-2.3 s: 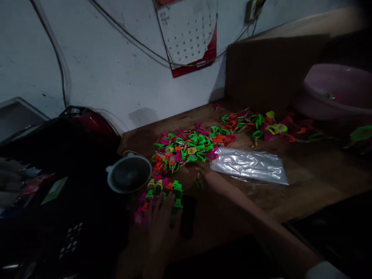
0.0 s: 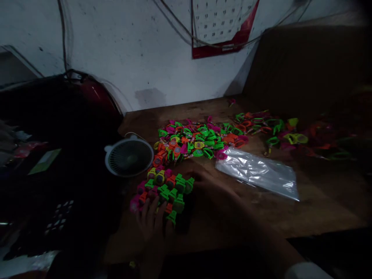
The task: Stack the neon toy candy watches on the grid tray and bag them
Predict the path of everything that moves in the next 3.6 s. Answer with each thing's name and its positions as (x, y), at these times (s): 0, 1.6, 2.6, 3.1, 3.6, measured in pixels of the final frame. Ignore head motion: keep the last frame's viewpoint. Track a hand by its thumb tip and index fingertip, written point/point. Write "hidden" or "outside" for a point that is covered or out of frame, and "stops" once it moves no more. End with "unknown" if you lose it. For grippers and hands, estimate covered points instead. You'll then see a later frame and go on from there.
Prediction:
black grid tray of neon watches: (163, 198) (171, 194) (159, 194) (166, 197) (170, 195)
green toy candy watch: hidden (206, 154) (206, 154) (208, 162) (197, 201)
left hand: (167, 213)/(166, 201) (191, 171)/(191, 168) (186, 190)/(191, 177) (191, 174)/(193, 169) (191, 175)/(193, 169)

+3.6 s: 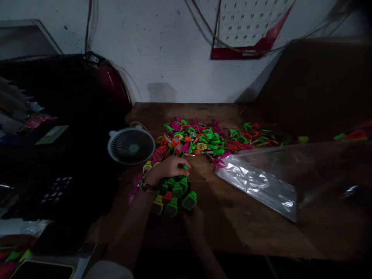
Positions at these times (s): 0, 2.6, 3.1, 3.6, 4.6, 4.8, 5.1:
black grid tray of neon watches: (164, 190) hidden (136, 221) (144, 208) (157, 185) (158, 188) (158, 188)
orange toy candy watch: hidden hidden (170, 175) (180, 181) (214, 202) (191, 209) (183, 207)
right hand: (180, 207)/(179, 204) (150, 159)/(156, 146) (199, 176)/(196, 168) (168, 185)/(164, 178) (195, 203)/(191, 197) (176, 215)/(174, 212) (174, 213)/(169, 211)

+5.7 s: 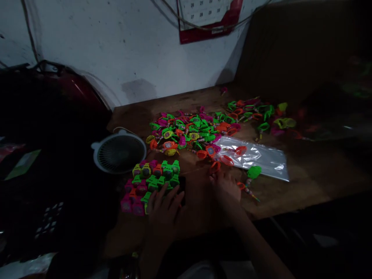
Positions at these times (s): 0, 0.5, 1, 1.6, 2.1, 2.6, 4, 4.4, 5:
orange toy candy watch: (214, 168) (187, 182) (187, 184) (182, 186) (182, 191) (181, 197) stops
orange toy candy watch: (241, 185) (241, 185) (241, 185) (241, 185) (241, 185) (226, 186) (184, 180) (183, 181) (173, 183)
green toy candy watch: (254, 172) (254, 172) (254, 172) (254, 172) (254, 172) (254, 172) (254, 172) (254, 172) (231, 163)
left hand: (181, 203)/(184, 193) (176, 206)/(181, 194) (179, 204)/(180, 195) (178, 203)/(180, 198) (186, 193)/(188, 182) (162, 194)/(166, 182) (176, 193)/(181, 185) (178, 175)/(186, 165) (173, 176)/(178, 174)
right hand: (211, 180)/(214, 177) (180, 196)/(178, 194) (180, 200)/(175, 195) (179, 201)/(174, 198) (193, 196)/(188, 193) (233, 190)/(233, 191) (180, 191)/(177, 191) (180, 192)/(176, 191) (221, 175)/(232, 163)

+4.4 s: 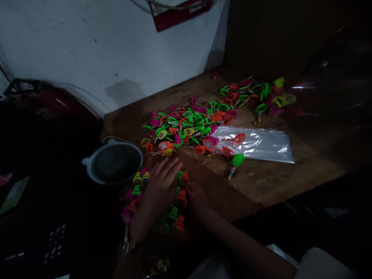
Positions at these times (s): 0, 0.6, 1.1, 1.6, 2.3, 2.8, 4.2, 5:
black grid tray of neon watches: (157, 200) (157, 200) (157, 200) (157, 200) (157, 200) (157, 200) (146, 217) (148, 202)
orange toy candy watch: (184, 181) (174, 185) stops
green toy candy watch: (238, 160) (228, 156) (188, 184) (186, 179) (181, 186) stops
orange toy candy watch: hidden (216, 147) (216, 147) (216, 147) (215, 148) (201, 191) (179, 205) (179, 205)
orange toy candy watch: hidden (206, 146) (206, 146) (206, 146) (206, 146) (206, 146) (206, 146) (182, 197)
left hand: (176, 178)/(182, 166) (171, 179)/(177, 176) (170, 178)/(175, 175) (175, 181)/(182, 176) (179, 182)/(186, 179) (167, 198)/(169, 188) (177, 216)/(174, 199) (167, 205)/(169, 194)
right hand: (183, 192)/(179, 191) (222, 168)/(232, 154) (180, 193)/(176, 188) (179, 190)/(174, 186) (201, 160)/(203, 158) (192, 201)/(189, 198) (189, 195)/(180, 189) (178, 204)/(176, 198)

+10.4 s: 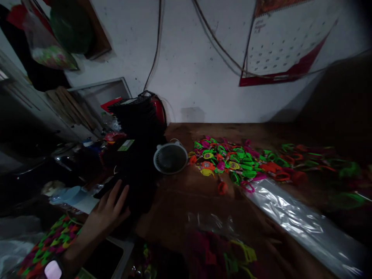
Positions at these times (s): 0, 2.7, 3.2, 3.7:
black grid tray of neon watches: (221, 257) outside outside outside
clear plastic bag: (218, 244) (219, 264) (219, 264) (222, 262)
empty black grid tray: (119, 190) outside hidden hidden
left hand: (126, 202)/(128, 186) outside/(187, 255) (182, 246)/(184, 235) (189, 232)/(195, 230)

